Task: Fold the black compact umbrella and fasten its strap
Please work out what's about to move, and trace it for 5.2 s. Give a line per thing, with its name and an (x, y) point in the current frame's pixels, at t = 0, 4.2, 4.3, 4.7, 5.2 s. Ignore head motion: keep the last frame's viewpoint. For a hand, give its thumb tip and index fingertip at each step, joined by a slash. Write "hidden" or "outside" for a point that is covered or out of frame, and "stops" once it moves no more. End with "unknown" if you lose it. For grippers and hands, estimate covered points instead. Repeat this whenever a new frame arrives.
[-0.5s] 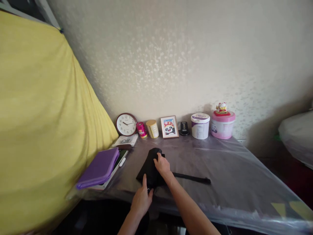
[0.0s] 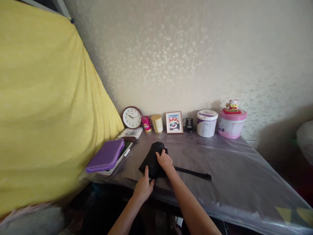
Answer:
black compact umbrella: (154, 161) (159, 160) (161, 159) (160, 154) (159, 156)
right hand: (157, 152)/(163, 152) (158, 150)/(164, 148) (159, 148)/(166, 147) (164, 144)/(164, 145) (160, 146)/(164, 144)

